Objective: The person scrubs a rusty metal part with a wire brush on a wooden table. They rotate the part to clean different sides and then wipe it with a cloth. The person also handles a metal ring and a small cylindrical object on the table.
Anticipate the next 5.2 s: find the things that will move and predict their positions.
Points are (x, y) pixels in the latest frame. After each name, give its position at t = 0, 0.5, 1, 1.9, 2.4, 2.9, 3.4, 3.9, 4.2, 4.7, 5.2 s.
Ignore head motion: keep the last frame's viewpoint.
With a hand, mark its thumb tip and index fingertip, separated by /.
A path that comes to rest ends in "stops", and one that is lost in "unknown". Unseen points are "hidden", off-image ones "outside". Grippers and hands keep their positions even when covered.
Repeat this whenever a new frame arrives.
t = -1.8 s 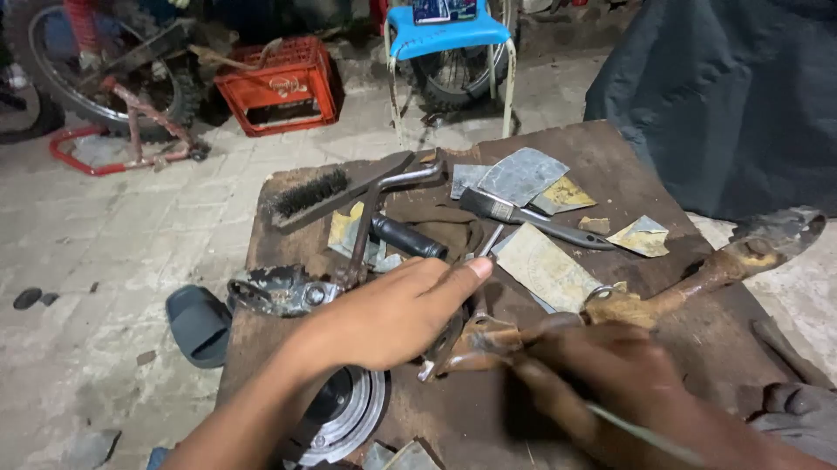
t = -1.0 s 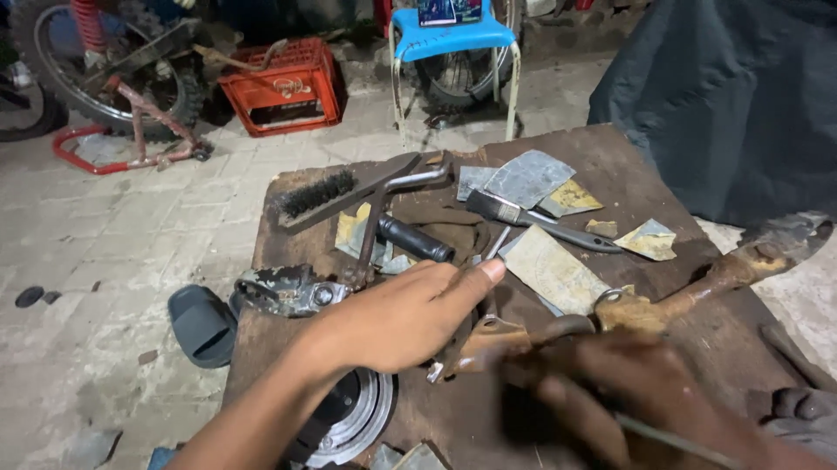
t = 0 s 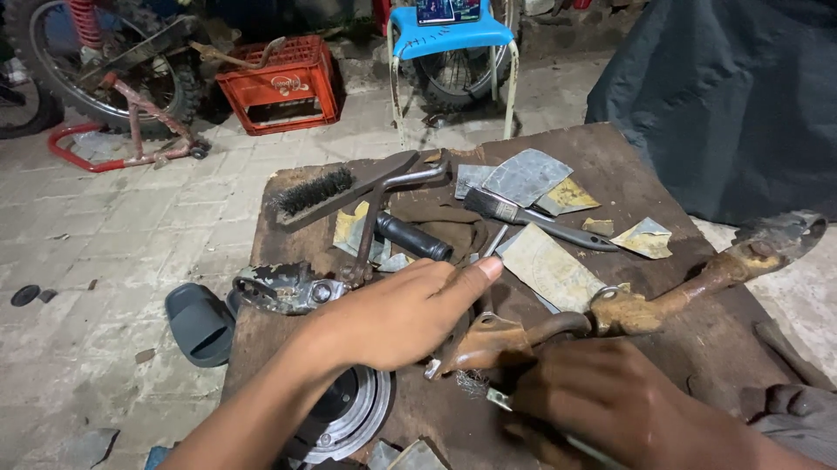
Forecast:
small wire brush with thin metal handle: (556, 431) (532, 401) (547, 437) (553, 429) (563, 425) (562, 402) (549, 420) (529, 424) (574, 359) hidden hidden
flathead screwdriver with silver shaft: hidden hidden hidden hidden hidden hidden hidden hidden (537, 444) (579, 435) (523, 373)
left hand: (501, 262)/(427, 302) (503, 264)/(428, 308) (500, 263)/(424, 312) (501, 263)/(423, 317) (498, 260)/(421, 328) (499, 260)/(428, 310) (499, 261)/(429, 299) (497, 260)/(428, 303) (496, 259)/(426, 303) (495, 261)/(423, 314) (495, 261)/(425, 297)
right hand: (512, 425)/(509, 411) (512, 425)/(507, 371) (512, 439)/(512, 418) (505, 420)/(506, 409) (529, 427)/(520, 405) (526, 383)/(520, 364) (516, 444)/(516, 410) (532, 437)/(499, 391) (533, 405)/(528, 366) (554, 396)/(538, 349) (534, 390)/(528, 365)

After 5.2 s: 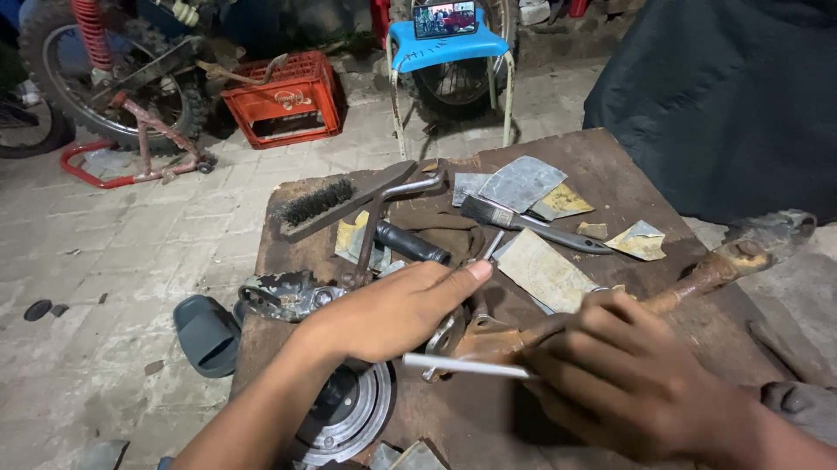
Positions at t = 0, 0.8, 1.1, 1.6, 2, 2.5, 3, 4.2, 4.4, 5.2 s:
flathead screwdriver with silver shaft: (517, 373) (548, 375) (557, 367) (522, 374) (517, 379) (507, 402) (504, 400) (506, 367) (512, 359) (500, 354)
left hand: (488, 266)/(421, 302) (491, 268)/(421, 296) (493, 268)/(422, 291) (493, 268)/(420, 296) (493, 269)/(419, 297) (495, 270)/(423, 296) (503, 305)/(437, 328) (497, 304)/(462, 338) (500, 307)/(466, 341) (502, 328)/(484, 341)
right hand: (528, 390)/(521, 366) (568, 395)/(571, 375) (599, 402)/(588, 370) (527, 404)/(557, 390) (527, 394)/(531, 375) (531, 423)/(516, 387) (505, 416)/(514, 395) (515, 383)/(514, 377) (517, 379)/(524, 349) (517, 360)/(539, 360)

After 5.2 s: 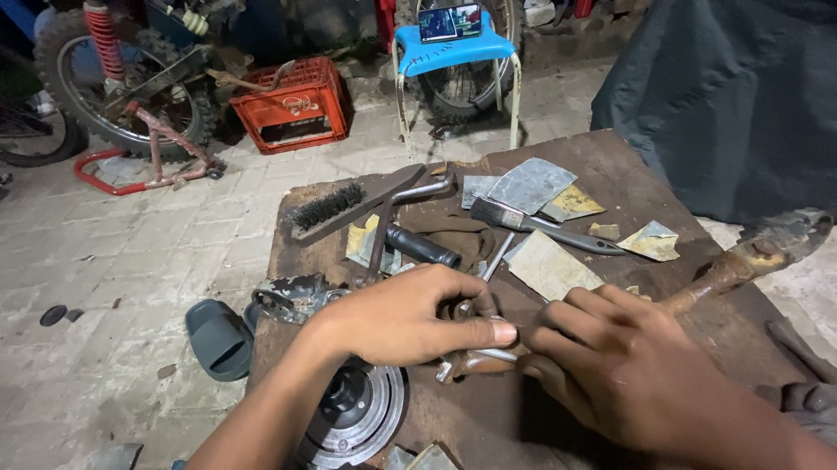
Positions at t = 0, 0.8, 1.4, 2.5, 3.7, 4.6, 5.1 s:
rusty metal footrest bar: (510, 351) (509, 347) (508, 344) (503, 343) (519, 341) (515, 338) (516, 334)
flathead screwdriver with silver shaft: (511, 358) (519, 354) (525, 360) hidden (535, 358) (539, 353) (538, 348)
left hand: (513, 332)/(495, 344) (512, 349)/(484, 346) (510, 359)/(502, 335) (501, 354)/(484, 344) (515, 353)/(498, 337) (520, 357)/(498, 302) (521, 354)/(499, 304)
right hand: (528, 364)/(551, 363) (524, 373)/(542, 365) (516, 389)/(520, 368) (499, 358)/(537, 352) (555, 382)/(556, 366) (559, 375)/(512, 346) (563, 362)/(508, 349)

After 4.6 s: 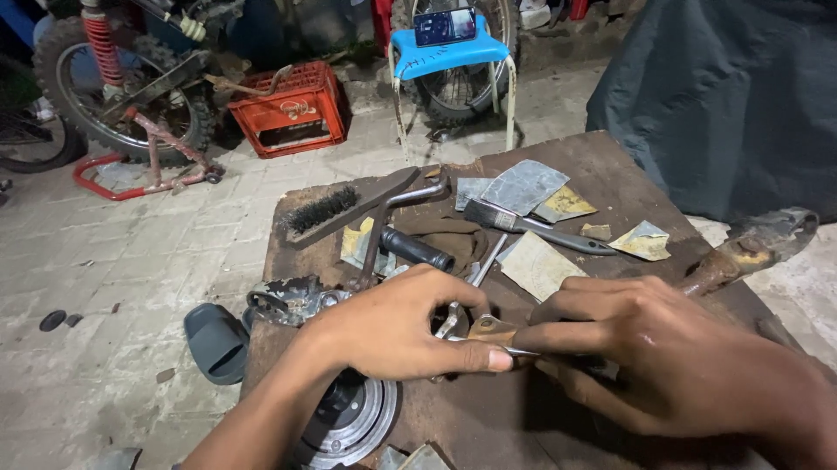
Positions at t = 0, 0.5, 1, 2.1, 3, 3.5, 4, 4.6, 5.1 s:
rusty metal footrest bar: (502, 338) (503, 335) (503, 334) (503, 333) (508, 353) (503, 359) stops
flathead screwdriver with silver shaft: (526, 352) (524, 348) (520, 345) (528, 344) (552, 360) (578, 358) (551, 344) (529, 334) (520, 330)
left hand: (504, 357)/(487, 303) (506, 354)/(488, 305) (503, 350)/(484, 304) (508, 350)/(492, 328) (506, 339)/(483, 349) (493, 323)/(457, 356) (498, 326)/(455, 357) (501, 318)/(458, 354) (493, 321)/(468, 350)
right hand: (545, 375)/(500, 347) (548, 362)/(494, 350) (552, 362)/(493, 343) (547, 355)/(515, 344) (565, 370)/(564, 358) (610, 362)/(606, 360) (578, 360)/(591, 364) (538, 355)/(547, 330) (530, 351)/(534, 322)

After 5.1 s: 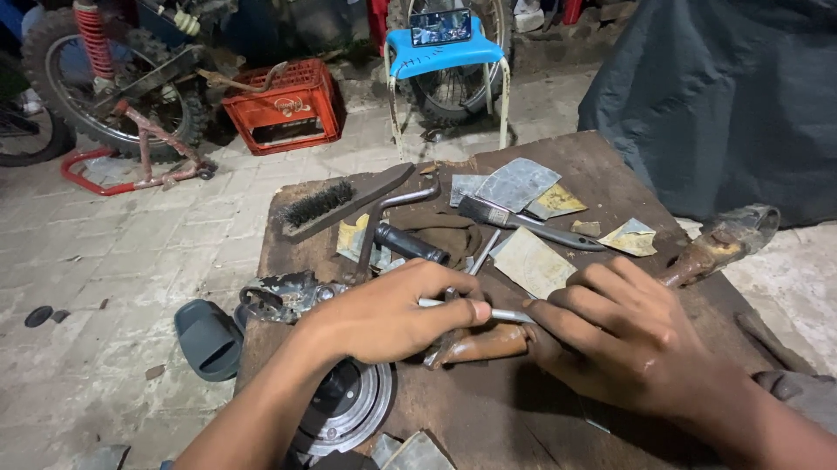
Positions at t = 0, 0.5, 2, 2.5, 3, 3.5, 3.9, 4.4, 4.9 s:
rusty metal footrest bar: (500, 341) (500, 340) (493, 335) (495, 336) (496, 334) (494, 331) (494, 331) (483, 331) (491, 330)
small wire brush with thin metal handle: hidden hidden (582, 399) (641, 369) (594, 360) (615, 348) (605, 336) (564, 366) (597, 356)
left hand: (492, 306)/(467, 336) (481, 309)/(464, 334) (496, 275)/(434, 337) (499, 278)/(425, 317) (500, 278)/(430, 316) (497, 276)/(430, 321) (501, 276)/(436, 331) (502, 275)/(446, 344) (504, 276)/(436, 323)
right hand: (527, 336)/(532, 308) (530, 332)/(531, 304) (545, 384)/(518, 344) (590, 341)/(585, 353) (553, 345)/(523, 334) (555, 361)/(533, 368) (551, 317)/(558, 357) (504, 354)/(491, 346) (549, 343)/(551, 369)

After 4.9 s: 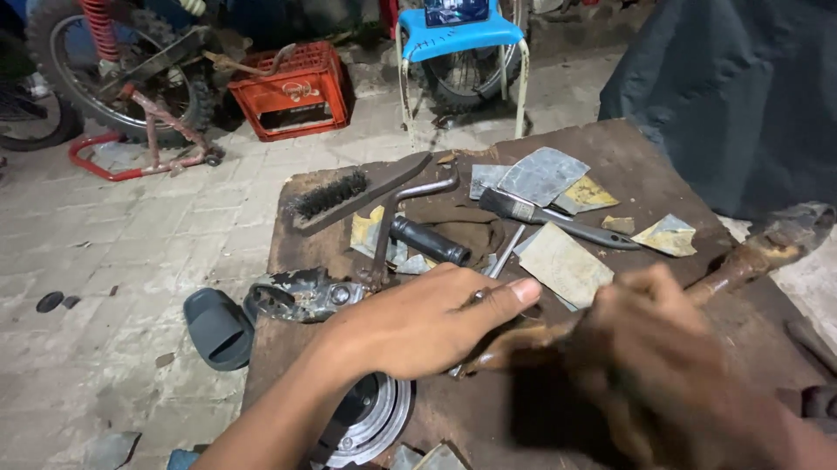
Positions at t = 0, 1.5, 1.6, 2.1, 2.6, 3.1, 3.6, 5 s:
small wire brush with thin metal handle: (647, 379) (624, 366) (624, 366) (624, 366) (624, 366) (624, 366) hidden hidden
left hand: (539, 285)/(461, 334) (531, 280)/(457, 324) (530, 282)/(456, 324) (546, 365)/(507, 293) (506, 330)/(470, 335) (507, 320)/(479, 342) (516, 291)/(460, 342) (512, 303)/(478, 342)
right hand: (590, 361)/(588, 387) (506, 465)/(553, 456) outside/(544, 460) (528, 405)/(508, 387) (529, 395)/(501, 380) (565, 360)/(533, 352) (538, 363)/(507, 357) (494, 365)/(543, 384)

